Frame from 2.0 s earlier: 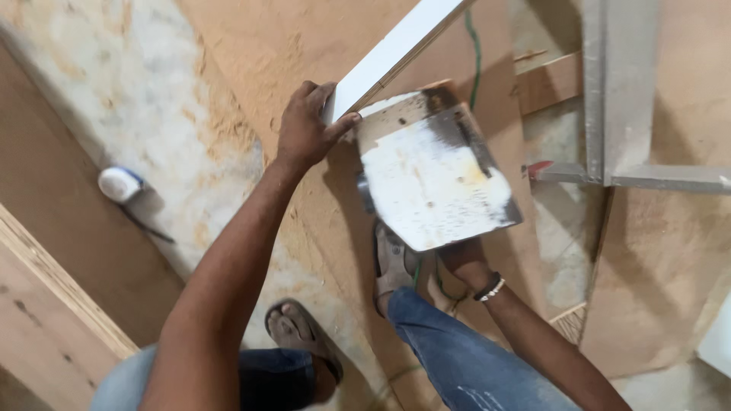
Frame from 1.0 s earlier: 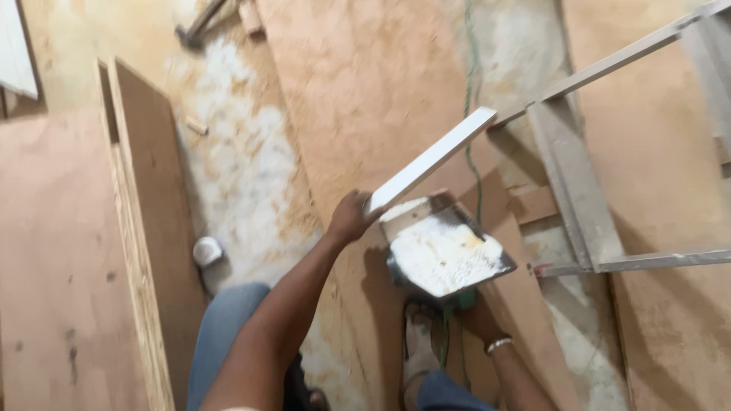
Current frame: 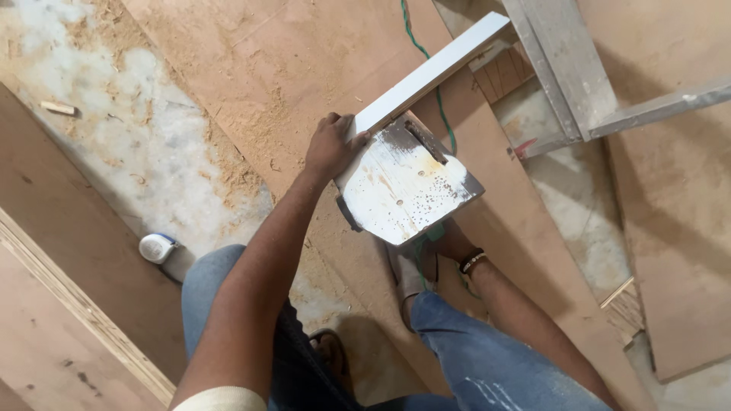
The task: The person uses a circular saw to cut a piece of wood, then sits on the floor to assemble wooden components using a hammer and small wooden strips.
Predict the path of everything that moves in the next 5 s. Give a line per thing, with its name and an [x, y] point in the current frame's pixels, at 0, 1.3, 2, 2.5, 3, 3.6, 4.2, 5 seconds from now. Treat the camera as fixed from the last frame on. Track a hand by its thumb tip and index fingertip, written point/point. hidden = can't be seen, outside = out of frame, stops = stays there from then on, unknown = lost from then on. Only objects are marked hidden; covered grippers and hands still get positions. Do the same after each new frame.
circular saw with white base plate: [405, 185] [392, 191] stops
left hand: [370, 135]/[351, 120] [373, 145]/[359, 124] stops
right hand: [424, 243]/[427, 215] [409, 240]/[421, 197] [412, 235]/[421, 199] [411, 242]/[424, 195] [409, 237]/[420, 197] [410, 237]/[425, 196] [410, 240]/[421, 197] [409, 233]/[417, 202]

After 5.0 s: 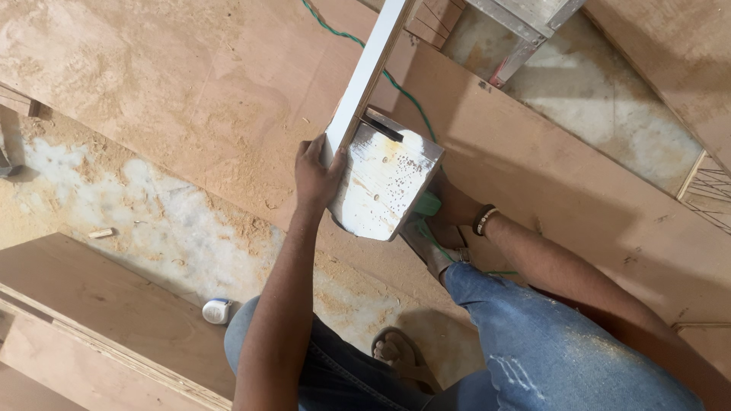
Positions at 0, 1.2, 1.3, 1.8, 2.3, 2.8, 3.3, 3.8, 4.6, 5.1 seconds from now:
right hand: [418, 210]/[414, 177] [424, 216]/[417, 176] [424, 216]/[419, 172] [425, 217]/[419, 173] [424, 215]/[417, 175] [427, 220]/[419, 170] [425, 218]/[423, 171] [424, 218]/[423, 175] [428, 222]/[422, 173] [429, 222]/[422, 182]

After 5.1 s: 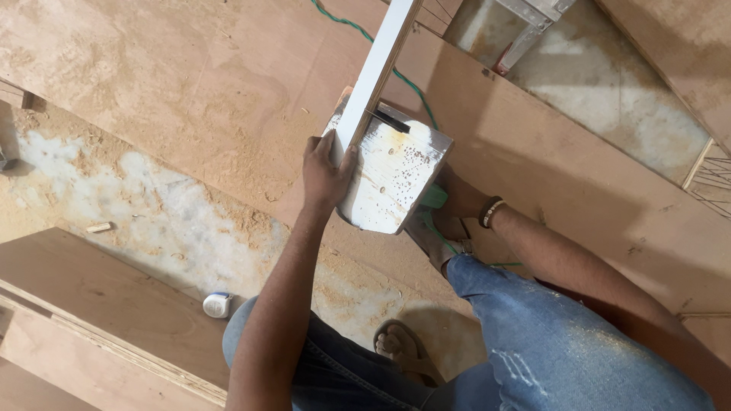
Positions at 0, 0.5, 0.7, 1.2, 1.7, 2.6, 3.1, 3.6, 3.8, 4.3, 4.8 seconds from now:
circular saw with white base plate: [393, 171] [394, 170] [395, 170] [394, 170] [394, 171] [396, 169] [401, 171] [402, 169] [400, 167] [398, 188] [400, 187]
long white laminated plywood strip: [379, 58] [379, 59] [379, 59] [380, 60] [379, 62] [383, 59] [376, 61] [377, 61] [380, 58] [374, 88] [364, 90]
left hand: [352, 149]/[330, 133] [353, 149]/[331, 132] [353, 149]/[332, 132] [353, 147]/[331, 130] [354, 149]/[331, 133] [355, 150]/[333, 132] [352, 155]/[331, 139] [352, 152]/[330, 137] [353, 153]/[334, 140] [355, 178]/[335, 165] [350, 181]/[333, 173]
right hand: [431, 213]/[423, 173] [430, 215]/[424, 164] [428, 212]/[424, 159] [428, 205]/[422, 163] [432, 215]/[422, 166] [431, 210]/[422, 170] [437, 209]/[427, 181] [439, 206]/[439, 176] [433, 200]/[434, 178] [432, 222]/[437, 213] [435, 219]/[435, 209]

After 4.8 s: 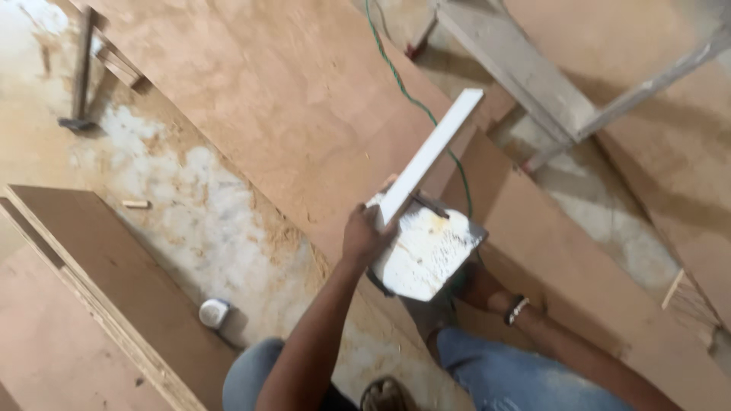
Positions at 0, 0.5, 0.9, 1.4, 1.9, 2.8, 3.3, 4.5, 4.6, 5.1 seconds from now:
circular saw with white base plate: [425, 249] [398, 235] [404, 240] stops
long white laminated plywood strip: [428, 156] [394, 151] [399, 149] [402, 146] [405, 147] [407, 148] [408, 148] [412, 148] stops
left hand: [395, 224]/[380, 215] [369, 219]/[354, 208] [369, 218]/[354, 207] [369, 217]/[352, 204] [371, 219]/[354, 205] [372, 222]/[354, 205] [374, 223]/[355, 207] stops
right hand: [452, 284]/[452, 277] [427, 270]/[425, 258] [433, 275]/[425, 249] [433, 282]/[424, 251] [430, 279]/[420, 258] [428, 278]/[420, 259] stops

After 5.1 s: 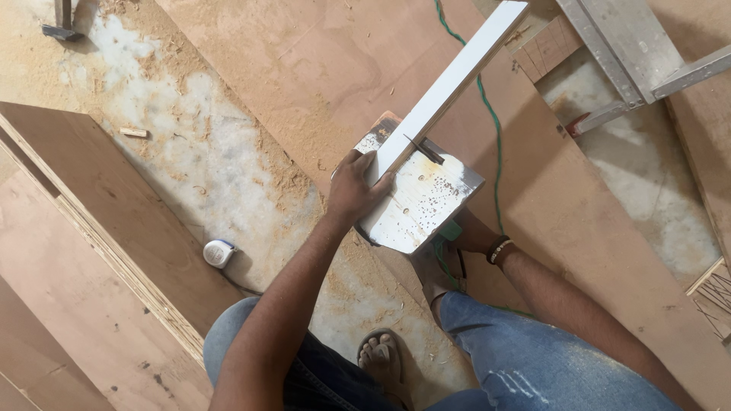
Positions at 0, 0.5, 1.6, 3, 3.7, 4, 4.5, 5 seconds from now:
long white laminated plywood strip: [447, 87] [455, 85] [441, 61] stops
small white laminated plywood block: hidden hidden [394, 160] [388, 153] [398, 164] [391, 157] [386, 152] [382, 148]

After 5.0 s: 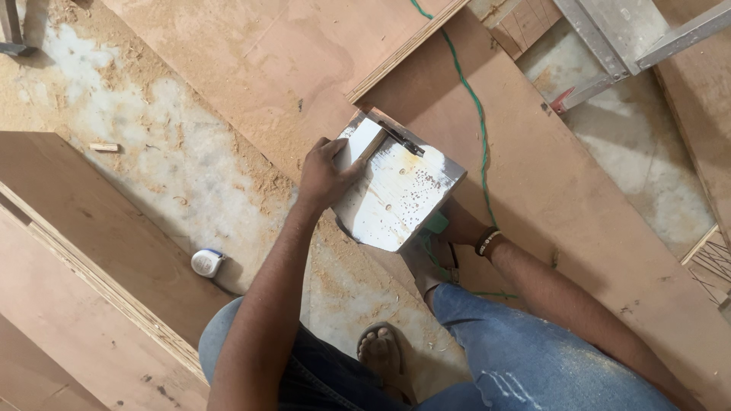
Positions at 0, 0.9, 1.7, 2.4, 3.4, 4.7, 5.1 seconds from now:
left hand: [364, 164]/[346, 145] [370, 171]/[354, 149] [367, 166]/[351, 145] [367, 165]/[350, 144] [363, 164]/[337, 147] [369, 151]/[355, 142] [369, 150]/[357, 143]

